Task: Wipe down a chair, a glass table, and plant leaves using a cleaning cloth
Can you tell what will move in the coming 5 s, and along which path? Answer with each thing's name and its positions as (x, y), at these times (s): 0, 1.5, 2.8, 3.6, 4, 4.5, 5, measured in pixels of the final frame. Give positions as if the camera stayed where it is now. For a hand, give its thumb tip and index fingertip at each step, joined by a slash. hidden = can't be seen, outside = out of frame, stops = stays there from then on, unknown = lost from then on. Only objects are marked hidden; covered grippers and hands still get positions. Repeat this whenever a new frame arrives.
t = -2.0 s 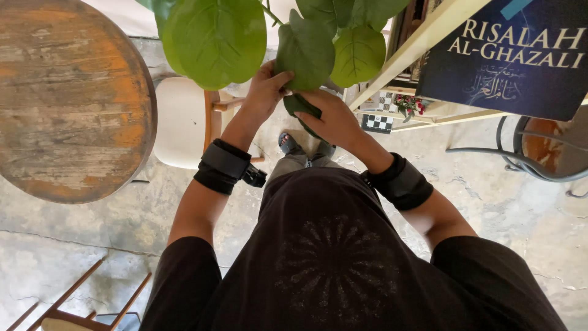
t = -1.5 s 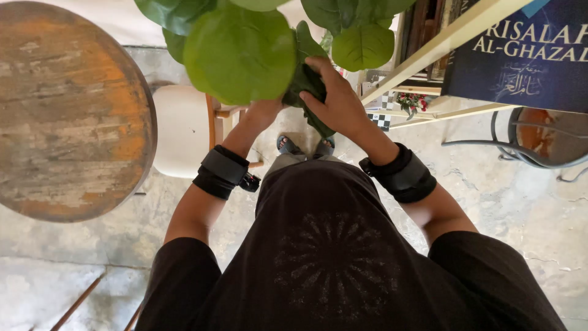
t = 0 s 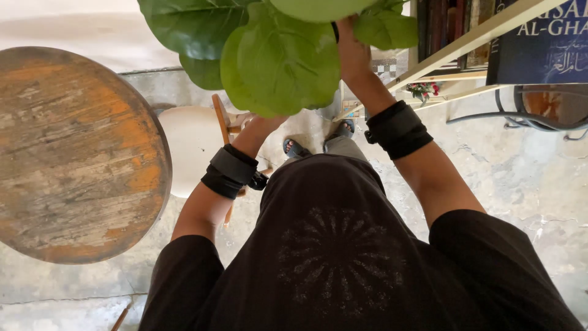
dark green cleaning cloth: hidden hidden (325, 112) (323, 105) (324, 125) (356, 106) (395, 105)
left hand: (303, 89)/(304, 76) (313, 93)/(315, 78) (305, 79)/(316, 73) (300, 80)/(316, 68) (306, 88)/(314, 76) (324, 84)/(332, 80) (355, 87)/(353, 102)
right hand: (331, 34)/(335, 6) (326, 65)/(328, 50) (320, 106)/(324, 85) (318, 77)/(318, 51) (317, 118)/(320, 102) (353, 116)/(358, 92) (394, 116)/(400, 92)

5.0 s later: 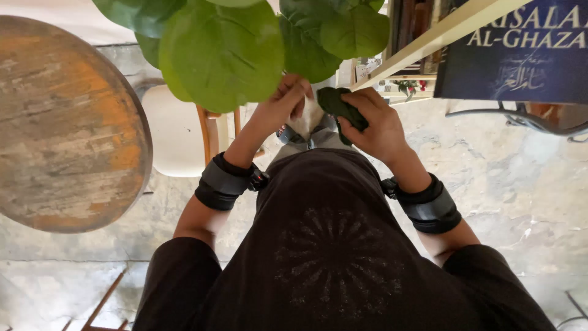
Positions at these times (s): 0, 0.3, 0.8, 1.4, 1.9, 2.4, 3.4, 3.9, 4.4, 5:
dark green cleaning cloth: (340, 109) (346, 113) (344, 116) (340, 108) (331, 110) (318, 61) (320, 41) (308, 68) (325, 48) (317, 57)
left hand: (309, 87)/(310, 101) (316, 59)/(322, 48) (332, 27)/(326, 19) (328, 51)/(318, 26) (306, 69)/(293, 38) (306, 73)/(310, 43) (305, 69)/(314, 31) (299, 66)/(306, 27) (294, 66)/(308, 21) (296, 67)/(310, 28)
right hand: (340, 120)/(344, 96) (348, 125)/(347, 103) (348, 128)/(345, 105) (340, 119)/(343, 97) (329, 118)/(337, 96) (322, 61)/(331, 37) (327, 39)/(338, 15) (306, 78)/(317, 52) (332, 49)/(343, 25) (324, 58)/(335, 33)

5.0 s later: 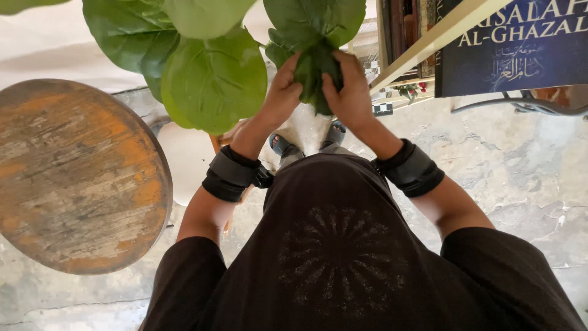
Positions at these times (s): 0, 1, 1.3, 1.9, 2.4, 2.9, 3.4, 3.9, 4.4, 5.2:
dark green cleaning cloth: (321, 75) (319, 103) (330, 106) (339, 102) (338, 102) (336, 106) (342, 82) (313, 68) (318, 57) (322, 69)
left hand: (302, 87)/(310, 50) (309, 75)/(315, 56) (313, 68)/(311, 50) (308, 27)/outside (304, 33)/(296, 8) (316, 48)/(298, 22) (312, 67)/(303, 29) (302, 86)/(299, 49) (309, 85)/(299, 51) (316, 92)/(297, 48)
right hand: (327, 75)/(335, 52) (317, 109)/(318, 86) (328, 114)/(331, 94) (335, 112)/(340, 91) (334, 112)/(338, 89) (334, 116)/(337, 94) (338, 90)/(349, 57) (318, 76)/(319, 42) (331, 61)/(340, 30) (337, 64)/(334, 31)

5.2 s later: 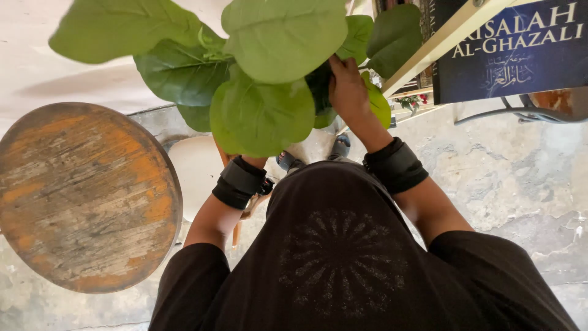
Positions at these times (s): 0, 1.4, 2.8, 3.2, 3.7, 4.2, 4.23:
dark green cleaning cloth: (320, 85) (313, 86) (315, 88) (318, 85) (314, 96) (344, 119) (345, 120)
left hand: (315, 106)/(296, 67) (301, 104)/(296, 52) (314, 79)/(301, 52) (321, 87)/(304, 56) (309, 78)/(297, 50) (308, 98)/(296, 67) (308, 100)/(296, 70)
right hand: (334, 80)/(330, 50) (315, 102)/(313, 79) (316, 97)/(318, 75) (322, 91)/(328, 67) (315, 113)/(314, 91) (351, 131)/(349, 109) (352, 132)/(350, 110)

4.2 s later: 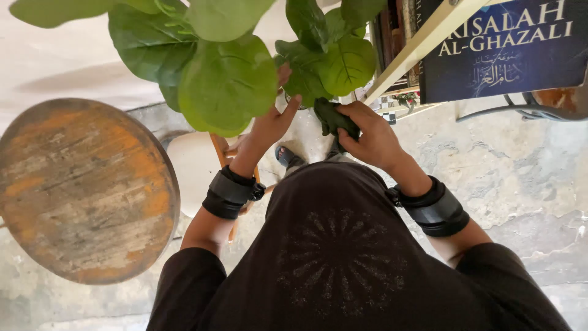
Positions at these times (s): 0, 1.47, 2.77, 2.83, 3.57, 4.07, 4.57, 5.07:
dark green cleaning cloth: (334, 119) (352, 164) (329, 155) (339, 149) (325, 107) (260, 143) (260, 115) (268, 140)
left hand: (299, 98)/(287, 68) (293, 91)/(280, 76) (243, 152)/(237, 148) (241, 154)/(231, 150) (254, 86)/(245, 24) (266, 134)/(235, 107) (268, 140)/(274, 111) (243, 115)/(260, 105)
right hand: (341, 131)/(338, 109) (357, 174)/(354, 155) (339, 162)/(330, 145) (352, 154)/(342, 136) (337, 116)/(333, 92) (274, 159)/(262, 132) (265, 119)/(258, 86) (274, 150)/(259, 125)

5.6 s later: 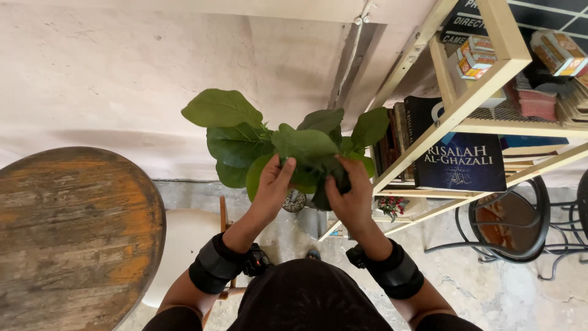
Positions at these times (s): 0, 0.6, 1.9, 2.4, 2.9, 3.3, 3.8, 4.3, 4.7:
dark green cleaning cloth: (329, 181) (315, 193) (277, 209) (277, 172) (269, 189) (291, 179) (286, 182) (259, 203) (292, 177)
left hand: (291, 160)/(301, 158) (295, 169)/(292, 144) (232, 95)/(238, 78) (249, 181)/(254, 162) (264, 205)/(282, 174) (266, 211)/(277, 167) (259, 214)/(272, 165) (249, 241)/(281, 208) (267, 264)/(274, 177)
right hand: (331, 177)/(337, 157) (310, 201)/(311, 181) (284, 216)/(277, 190) (277, 175)/(285, 146) (270, 202)/(270, 177) (293, 182)/(296, 159) (295, 190)/(293, 166) (266, 216)/(260, 201) (299, 185)/(299, 163)

